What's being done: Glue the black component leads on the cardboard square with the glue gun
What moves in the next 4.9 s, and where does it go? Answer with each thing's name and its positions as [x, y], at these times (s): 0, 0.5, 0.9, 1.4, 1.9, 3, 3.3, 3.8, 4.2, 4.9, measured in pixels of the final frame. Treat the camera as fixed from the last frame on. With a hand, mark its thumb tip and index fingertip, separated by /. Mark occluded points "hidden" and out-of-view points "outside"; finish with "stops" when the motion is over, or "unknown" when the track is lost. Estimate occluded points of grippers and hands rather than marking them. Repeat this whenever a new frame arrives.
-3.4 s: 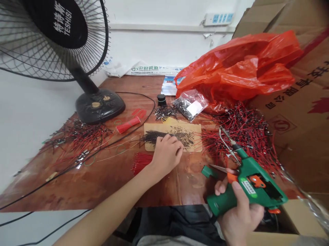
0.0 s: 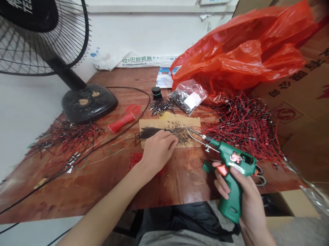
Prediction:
right hand: [230, 167]/[222, 164] [231, 167]/[223, 164] [230, 167]/[224, 164] [231, 167]/[223, 164] [229, 169]/[218, 166] [228, 174]/[225, 187] [227, 172]/[222, 181] [227, 172]/[222, 180] stops

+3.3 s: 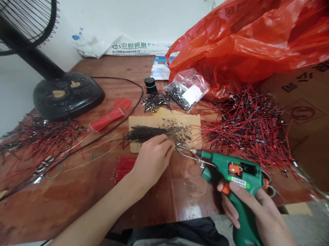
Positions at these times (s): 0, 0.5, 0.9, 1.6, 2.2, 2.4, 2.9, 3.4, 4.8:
green glue gun with orange trigger: [237, 183] [237, 182] [237, 182] [237, 182] [238, 182] [238, 182] [237, 182] [238, 182] [251, 184]
right hand: [232, 184]/[225, 195] [232, 184]/[226, 194] [232, 184]/[224, 192] [233, 184]/[224, 191] [234, 185]/[228, 197] [233, 184]/[226, 194] [233, 183]/[224, 191] [232, 184]/[224, 191] [244, 183]/[230, 177]

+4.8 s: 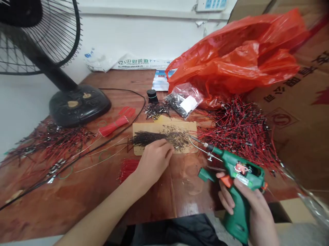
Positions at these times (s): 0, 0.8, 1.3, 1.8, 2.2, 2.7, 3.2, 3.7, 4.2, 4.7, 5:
green glue gun with orange trigger: [240, 180] [239, 180] [239, 179] [240, 181] [240, 181] [246, 183] [252, 185] [244, 183] stops
left hand: [171, 148]/[171, 153] [171, 150]/[170, 148] [171, 148]/[167, 148] [175, 150]/[167, 154] [169, 149]/[165, 152] [205, 133]/[201, 135] [157, 116]/[157, 114] [151, 117]/[154, 117] [162, 149]/[170, 144] [169, 158]/[173, 157] [172, 150]/[172, 145]

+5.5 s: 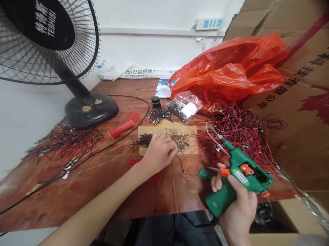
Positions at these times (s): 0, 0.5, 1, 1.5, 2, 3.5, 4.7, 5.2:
green glue gun with orange trigger: [239, 177] [236, 176] [236, 176] [236, 176] [235, 176] [234, 173] [234, 172] [228, 185]
left hand: [177, 148]/[174, 151] [162, 147]/[162, 148] [156, 161]/[157, 161] [153, 162]/[155, 164] [154, 164]/[156, 166] [174, 149]/[174, 152] [173, 149]/[171, 151] [173, 151]/[170, 152]
right hand: [231, 176]/[226, 164] [228, 175]/[222, 164] [227, 175]/[221, 165] [227, 177]/[225, 169] [227, 176]/[222, 167] [228, 173]/[222, 163] [226, 172]/[222, 162] [220, 189]/[211, 184]

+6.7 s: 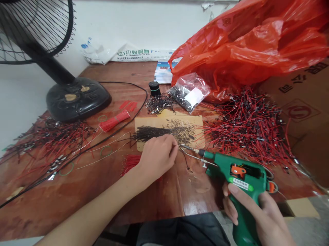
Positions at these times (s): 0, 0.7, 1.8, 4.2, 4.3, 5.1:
green glue gun with orange trigger: [239, 184] [239, 185] [240, 185] [298, 204] [300, 207] [301, 205]
left hand: [175, 146]/[173, 148] [175, 146]/[173, 149] [175, 145]/[174, 149] [182, 164]/[182, 161] [184, 162]/[180, 161] [172, 144]/[171, 143]
right hand: [231, 188]/[226, 198] [233, 190]/[225, 198] [232, 191]/[228, 201] [279, 194]/[273, 179] [279, 195]/[277, 181] [281, 195]/[282, 184]

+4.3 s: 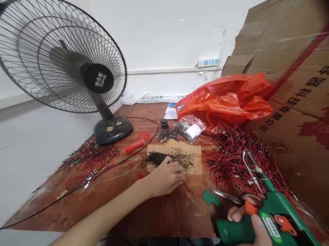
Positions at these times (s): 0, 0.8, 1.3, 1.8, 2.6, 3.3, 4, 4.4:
green glue gun with orange trigger: [268, 224] [267, 221] [263, 218] [261, 216] [256, 214] [256, 215] [255, 211] [256, 211]
left hand: [184, 182]/[181, 182] [176, 166]/[176, 166] [180, 164]/[179, 164] [182, 168]/[182, 169] [163, 178]/[162, 176] [163, 174]/[163, 177] [179, 172]/[178, 173] [175, 173]/[179, 173]
right hand: [253, 213]/[252, 201] [253, 213]/[254, 203] [250, 209]/[251, 200] [246, 209]/[248, 201] [242, 208]/[246, 201] [242, 207]/[244, 200] [243, 204]/[246, 196] [243, 204]/[248, 197]

